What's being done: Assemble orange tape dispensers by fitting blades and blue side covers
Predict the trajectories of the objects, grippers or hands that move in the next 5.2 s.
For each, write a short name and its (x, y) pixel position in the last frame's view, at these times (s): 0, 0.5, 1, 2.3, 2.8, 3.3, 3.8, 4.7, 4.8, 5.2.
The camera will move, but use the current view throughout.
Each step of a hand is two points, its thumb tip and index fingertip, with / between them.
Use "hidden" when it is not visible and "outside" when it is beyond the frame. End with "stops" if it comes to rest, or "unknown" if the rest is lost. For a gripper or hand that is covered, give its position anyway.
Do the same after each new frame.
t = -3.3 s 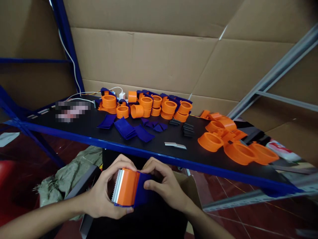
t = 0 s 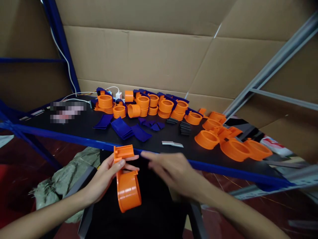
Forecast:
orange tape dispenser body: (127, 183) (128, 193) (129, 197) (124, 198) (129, 190) (130, 195) (129, 197) (116, 198) stops
serrated metal blade: (167, 143) (160, 143) (138, 159) (134, 159) (129, 153) (127, 153) (128, 156) (125, 155) stops
black plastic strip: (171, 121) (171, 121) (171, 121) (170, 120) (145, 147) (133, 158) (126, 161) stops
left hand: (124, 160)/(132, 155) (133, 166)/(138, 163) (137, 172)/(140, 167) (133, 165)/(137, 165) (131, 161)/(134, 156) (131, 163)/(134, 158) (132, 168)/(133, 162) (126, 161)/(131, 162) stops
right hand: (151, 167)/(140, 156) (161, 146)/(157, 145) (141, 157)/(139, 159) (167, 120)/(168, 115) (152, 148)/(144, 142) (142, 160)/(135, 153) (136, 166)/(133, 164) (165, 128)/(157, 121) (165, 128)/(159, 122) (164, 126)/(166, 129)

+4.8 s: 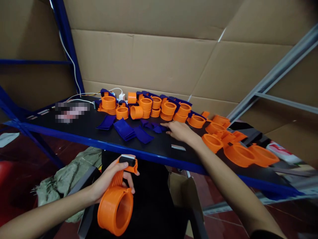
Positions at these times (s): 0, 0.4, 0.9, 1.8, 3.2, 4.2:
orange tape dispenser body: (117, 199) (118, 197) (119, 191) (122, 195) (123, 192) (120, 195)
serrated metal blade: (128, 156) (129, 155) (124, 150) (126, 156) (126, 157) (124, 154)
black plastic strip: (127, 161) (128, 160) (123, 155) (126, 160) (128, 163) (124, 158)
small blue side cover: (163, 127) (167, 128) (142, 158) (139, 162) (136, 168) (129, 164)
left hand: (129, 162)/(133, 163) (129, 162)/(134, 165) (127, 158)/(124, 159) (130, 162)/(131, 160) (133, 166)/(132, 159) (127, 160)/(127, 162)
right hand: (167, 130)/(162, 124) (167, 129)/(169, 131) (141, 156)/(139, 157) (142, 158)/(137, 154) (137, 160)/(134, 159) (135, 162)/(133, 160)

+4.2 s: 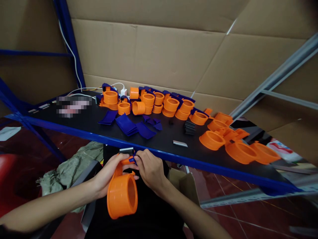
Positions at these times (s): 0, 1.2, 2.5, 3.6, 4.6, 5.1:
orange tape dispenser body: (123, 188) (121, 190) (134, 198) (134, 192) (133, 179) (138, 172)
serrated metal blade: (126, 149) (129, 150) (134, 151) hidden hidden hidden
black plastic strip: (126, 152) (129, 154) (134, 157) hidden hidden hidden
small blue side cover: (133, 158) (139, 160) (142, 159) (108, 163) (123, 151) (119, 150)
blue curved plastic flap: (145, 131) (145, 131) (145, 131) (145, 131) (147, 130) (143, 154)
left hand: (130, 155)/(129, 156) (133, 156)/(133, 158) (130, 162)/(139, 154) (101, 159)/(134, 143) (125, 151)/(133, 151) (121, 150)/(126, 145)
right hand: (137, 157)/(135, 155) (139, 166)/(138, 155) (141, 169)/(145, 163) (137, 175)/(135, 169) (151, 136)/(148, 134) (159, 152)/(156, 146)

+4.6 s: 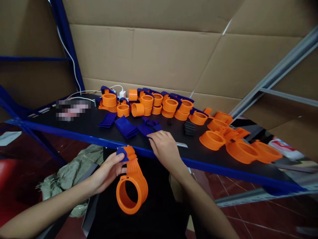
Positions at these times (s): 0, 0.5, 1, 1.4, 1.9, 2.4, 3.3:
orange tape dispenser body: (132, 183) (137, 175) (140, 176) (135, 176) (129, 184) (131, 190) (133, 181)
serrated metal blade: hidden hidden hidden (111, 160) (119, 181) (122, 188) (121, 170)
small blue side cover: (122, 154) (117, 153) (120, 158) (116, 172) (122, 200) (125, 209) (125, 186)
blue curved plastic flap: (146, 131) (142, 156) (143, 158) (142, 166) (144, 189) (144, 193) (144, 183)
left hand: (124, 153)/(132, 153) (120, 153)/(125, 148) (125, 161)/(127, 149) (127, 175)/(126, 151) (131, 204)/(138, 167) (130, 212)/(139, 173) (135, 189)/(136, 158)
right hand: (150, 138)/(147, 136) (158, 154)/(155, 148) (155, 157)/(150, 150) (154, 162)/(149, 157) (146, 175)/(146, 174) (147, 176)/(146, 177) (149, 172)/(147, 166)

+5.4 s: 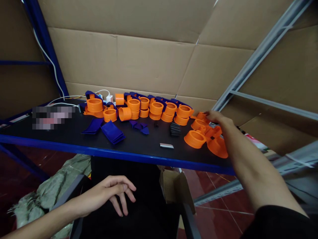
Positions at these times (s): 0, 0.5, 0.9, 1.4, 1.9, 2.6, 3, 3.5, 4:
orange tape dispenser body: (203, 116) (202, 116) (205, 102) (140, 191) (113, 206) (116, 203) (118, 209) (118, 212) (111, 205)
serrated metal blade: (167, 145) (167, 145) (167, 145) (167, 145) (165, 145) (168, 145) (137, 163) (125, 165) (124, 161)
left hand: (129, 184)/(136, 188) (129, 183)/(136, 188) (129, 185)/(136, 188) (119, 193)/(128, 157) (115, 167)/(133, 169) (122, 170)/(131, 172) (126, 172)/(132, 169) (127, 173)/(132, 173) (122, 167)/(127, 166)
right hand: (200, 111)/(201, 108) (196, 112)/(198, 109) (207, 103)/(209, 100) (155, 196)/(151, 189) (168, 146)/(163, 143) (165, 144)/(165, 145) (132, 165)/(133, 166) (128, 168)/(121, 160) (179, 135)/(174, 132)

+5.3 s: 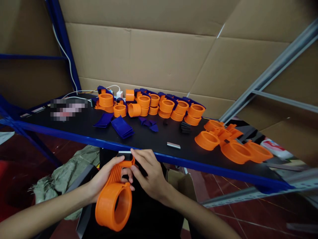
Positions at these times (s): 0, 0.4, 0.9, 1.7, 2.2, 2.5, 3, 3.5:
orange tape dispenser body: (115, 197) (112, 196) (112, 194) (117, 190) (121, 191) (121, 192) (120, 193) (117, 190)
black plastic strip: (126, 157) (126, 156) (127, 157) (122, 154) (123, 158) (122, 157) (121, 155) (121, 153)
small blue side cover: (154, 128) (154, 128) (152, 138) (140, 154) (133, 160) (133, 158) (131, 157) (130, 157)
left hand: (124, 156)/(131, 170) (122, 154)/(133, 166) (125, 155)/(134, 167) (125, 155)/(128, 157) (128, 159)/(129, 157) (128, 159)/(129, 158) (126, 156)/(125, 159) (124, 153)/(125, 158)
right hand: (135, 165)/(130, 150) (155, 128)/(153, 120) (153, 141)/(150, 136) (140, 144)/(135, 151) (132, 147)/(134, 158) (132, 146)/(132, 159) (131, 148)/(133, 156) (134, 162)/(131, 153)

